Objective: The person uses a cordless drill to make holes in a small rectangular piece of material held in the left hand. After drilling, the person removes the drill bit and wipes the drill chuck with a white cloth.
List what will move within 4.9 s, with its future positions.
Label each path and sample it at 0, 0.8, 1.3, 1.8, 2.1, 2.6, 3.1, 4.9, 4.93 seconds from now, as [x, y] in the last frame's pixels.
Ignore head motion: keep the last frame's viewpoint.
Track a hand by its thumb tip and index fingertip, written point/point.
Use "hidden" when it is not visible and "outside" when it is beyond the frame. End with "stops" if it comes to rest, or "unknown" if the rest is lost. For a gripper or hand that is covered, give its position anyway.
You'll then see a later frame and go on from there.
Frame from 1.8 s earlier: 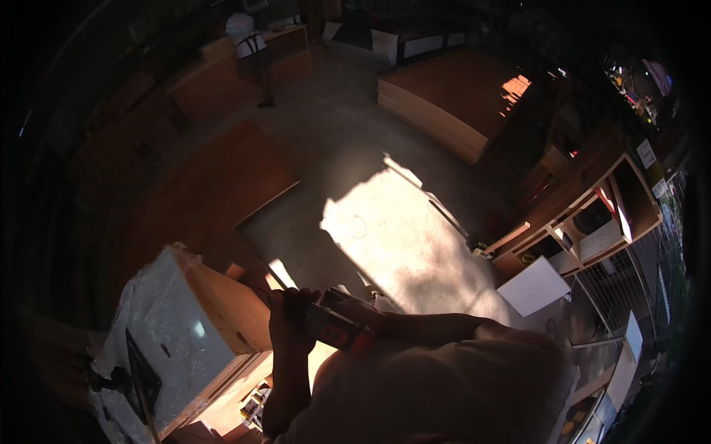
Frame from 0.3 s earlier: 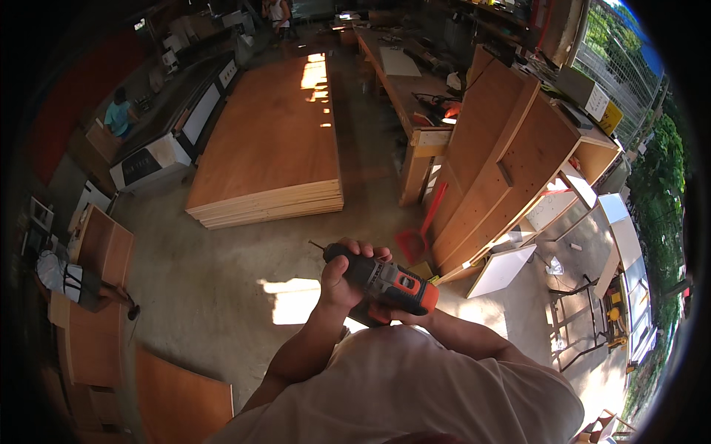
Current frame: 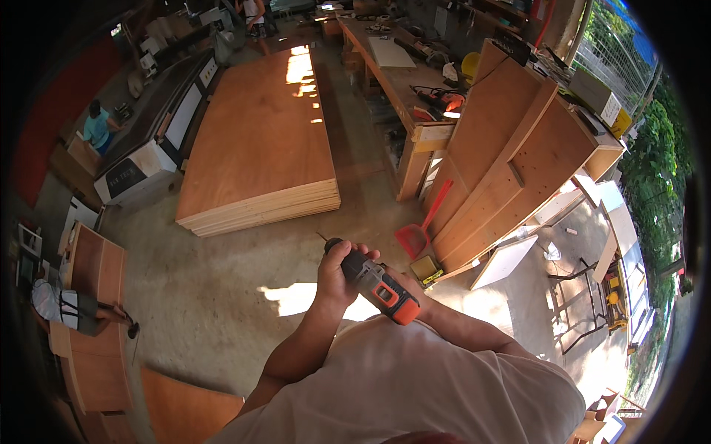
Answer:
orange and gray cordless drill: [375, 284] [370, 165] [400, 141] [416, 135] [430, 133] [451, 145] [453, 174] [426, 111] [424, 110]
flat metal putty scraper: hidden [436, 114] [436, 114] [436, 114] [436, 114] [436, 114] [448, 125] [373, 90] [371, 89]
left hand: [344, 243]/[353, 249] [347, 130]/[354, 134] [394, 104]/[396, 110] [392, 82]/[403, 94] [377, 112]/[375, 117] [412, 117]/[409, 117] [438, 135]/[442, 130] [368, 91]/[373, 87] [366, 90]/[370, 86]
right hand: [378, 302]/[377, 285] [367, 189]/[366, 178] [392, 159]/[395, 152] [404, 139]/[408, 134] [414, 136]/[417, 134] [433, 146]/[436, 144] [436, 173]/[441, 171] [415, 120]/[416, 115] [413, 119]/[413, 114]

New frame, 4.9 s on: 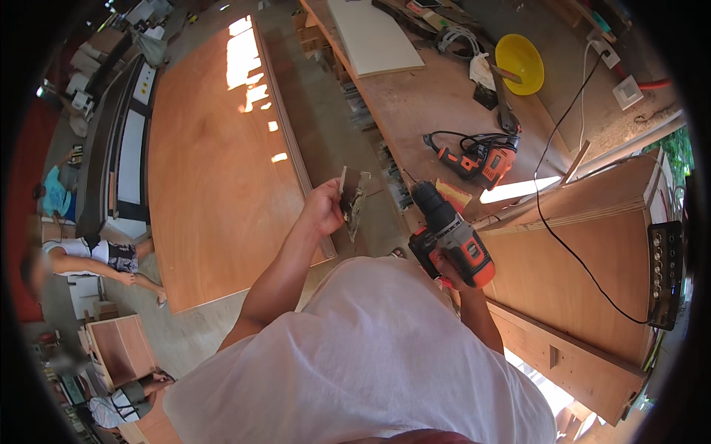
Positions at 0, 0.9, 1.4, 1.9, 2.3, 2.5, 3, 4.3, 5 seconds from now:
orange and gray cordless drill: [457, 239] [377, 252] [383, 235] [391, 230] [390, 229] [388, 229] [393, 226] [385, 231] [388, 230]
flat metal putty scraper: [354, 200] [260, 262] [253, 270] [253, 261] [265, 254] [266, 255] [264, 254] [263, 247] [263, 246]
left hand: [344, 195]/[351, 182] [242, 243]/[250, 251] [249, 241]/[255, 245] [253, 232]/[259, 235] [264, 227]/[274, 227] [265, 227]/[277, 229] [264, 225]/[274, 230] [265, 215]/[267, 224] [263, 216]/[266, 224]
right hand: [437, 263]/[438, 253] [374, 284]/[368, 272] [384, 267]/[372, 250] [393, 262]/[379, 240] [393, 260]/[380, 238] [398, 260]/[380, 236] [401, 257]/[384, 233] [396, 263]/[380, 236] [396, 263]/[382, 235]

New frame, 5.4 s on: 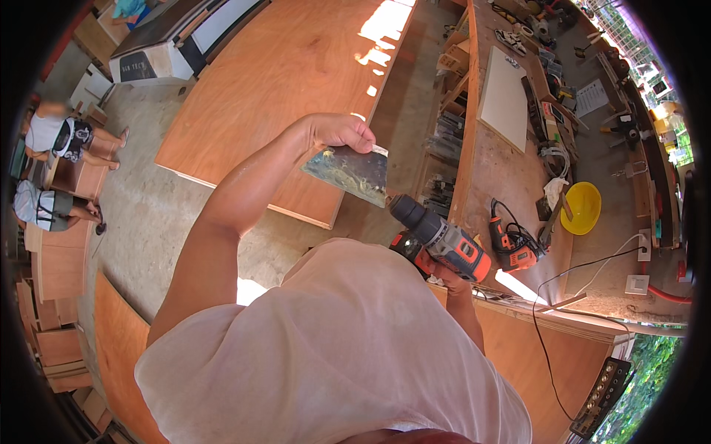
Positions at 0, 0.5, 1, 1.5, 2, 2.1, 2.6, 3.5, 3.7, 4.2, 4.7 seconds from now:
right hand: [429, 267]/[433, 241] [431, 265]/[435, 238] [430, 267]/[433, 239] [430, 269]/[431, 242] [429, 268]/[433, 242] [429, 269]/[433, 243] [428, 268]/[433, 247] [427, 267]/[432, 248] [428, 268]/[432, 248] [429, 268]/[432, 251] [425, 271]/[426, 262]

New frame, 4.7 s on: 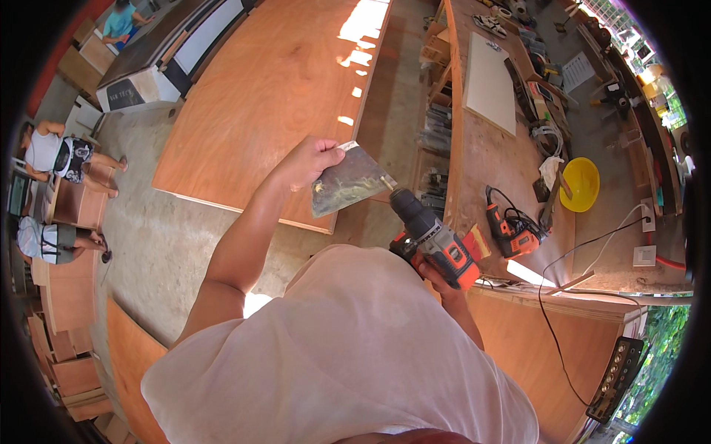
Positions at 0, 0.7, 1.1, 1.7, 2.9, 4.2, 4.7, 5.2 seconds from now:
flat metal putty scraper: [350, 181] [353, 185] [352, 185] [350, 187] [358, 189] [369, 184] [371, 180] [372, 178]
left hand: [344, 154]/[347, 163] [340, 157]/[345, 167] [339, 155]/[344, 165] [340, 159]/[343, 170] [347, 163]/[355, 170] [357, 156]/[363, 165] [361, 152]/[368, 161] [362, 150]/[370, 158]

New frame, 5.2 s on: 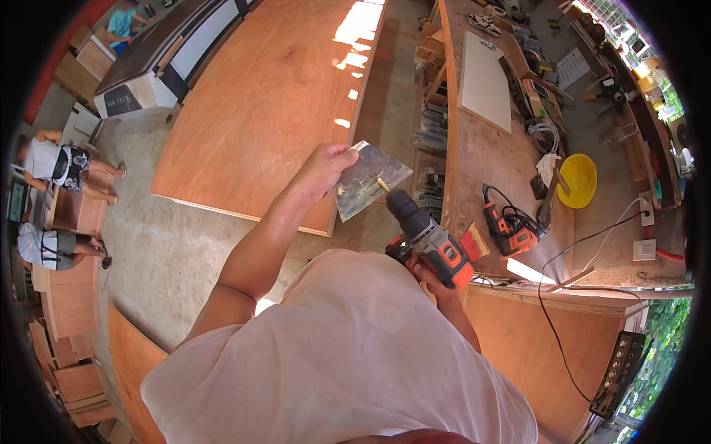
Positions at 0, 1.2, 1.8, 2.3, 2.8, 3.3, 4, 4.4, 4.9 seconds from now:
left hand: [356, 151]/[364, 160] [360, 148]/[367, 156] [358, 147]/[365, 155] [356, 147]/[364, 155] [356, 149]/[364, 156] [360, 151]/[367, 159] [365, 156]/[368, 164] [364, 155]/[367, 165] [368, 159]/[368, 170]

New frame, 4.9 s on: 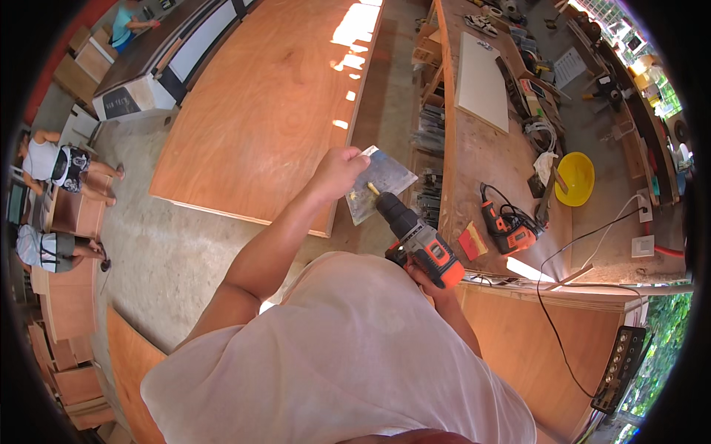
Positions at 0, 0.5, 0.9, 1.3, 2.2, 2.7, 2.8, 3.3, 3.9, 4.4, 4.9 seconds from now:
flat metal putty scraper: [377, 182] [379, 179] [371, 175] [372, 171] [371, 173] [376, 174] [377, 174] [380, 167] [384, 160] stops
left hand: [366, 158]/[366, 169] [368, 156]/[367, 166] [361, 150]/[365, 160] [361, 147]/[367, 155] [360, 148]/[365, 156] [364, 152]/[370, 157] [364, 151]/[370, 156] [367, 144]/[373, 150] [370, 140]/[375, 146] stops

